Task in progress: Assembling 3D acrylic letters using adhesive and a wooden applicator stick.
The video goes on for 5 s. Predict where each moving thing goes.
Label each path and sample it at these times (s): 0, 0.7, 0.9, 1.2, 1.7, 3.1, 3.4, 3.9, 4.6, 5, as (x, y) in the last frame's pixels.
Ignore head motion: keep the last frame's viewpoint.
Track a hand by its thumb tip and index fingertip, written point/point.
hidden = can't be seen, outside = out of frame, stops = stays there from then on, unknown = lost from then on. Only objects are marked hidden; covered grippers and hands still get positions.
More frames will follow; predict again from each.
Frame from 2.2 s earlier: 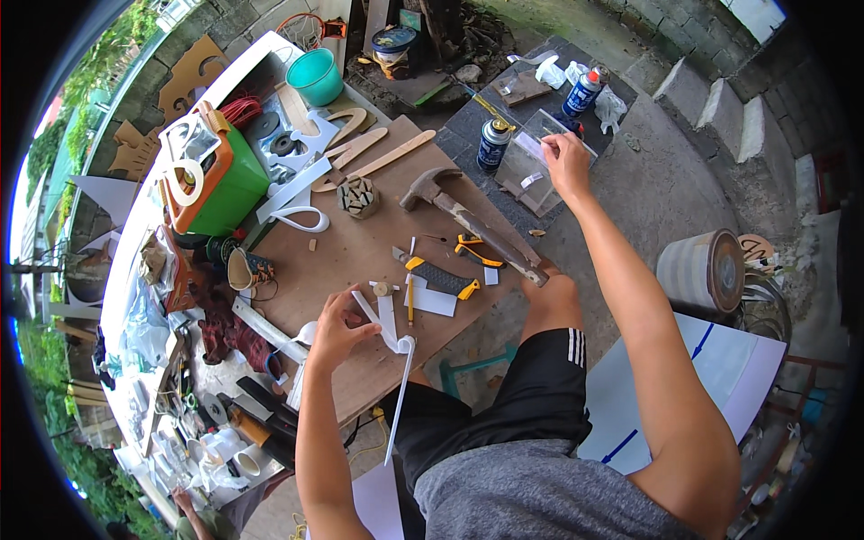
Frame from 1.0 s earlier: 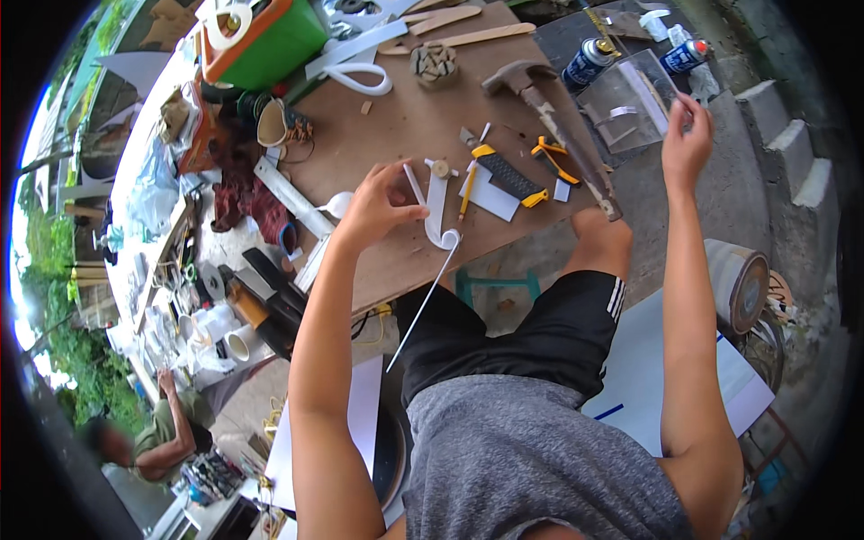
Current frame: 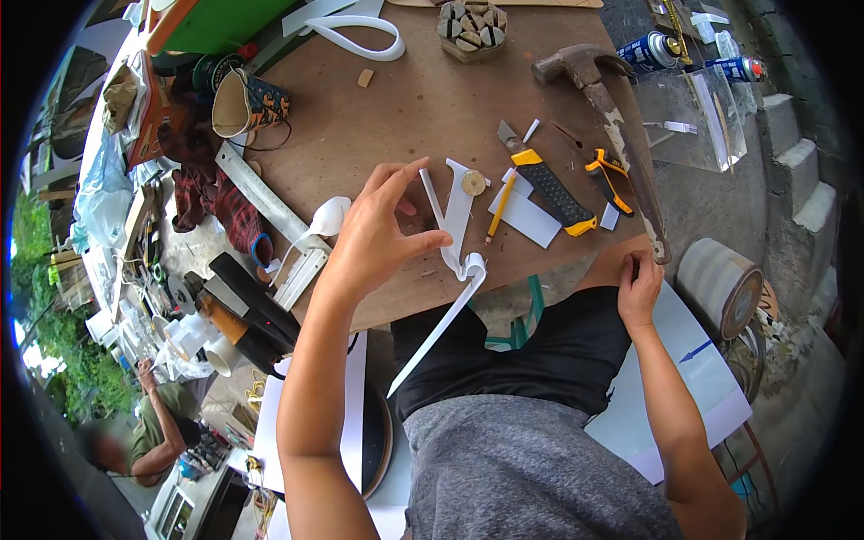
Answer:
left hand: (450, 243)/(427, 162) (454, 220)/(427, 145) (454, 212)/(429, 142) (453, 201)/(429, 132) (448, 199)/(425, 131) (439, 201)/(418, 135) (440, 195)/(419, 129) (448, 195)/(422, 127) stops
right hand: (628, 258)/(631, 256) (615, 245)/(620, 243) (610, 243)/(616, 241) stops

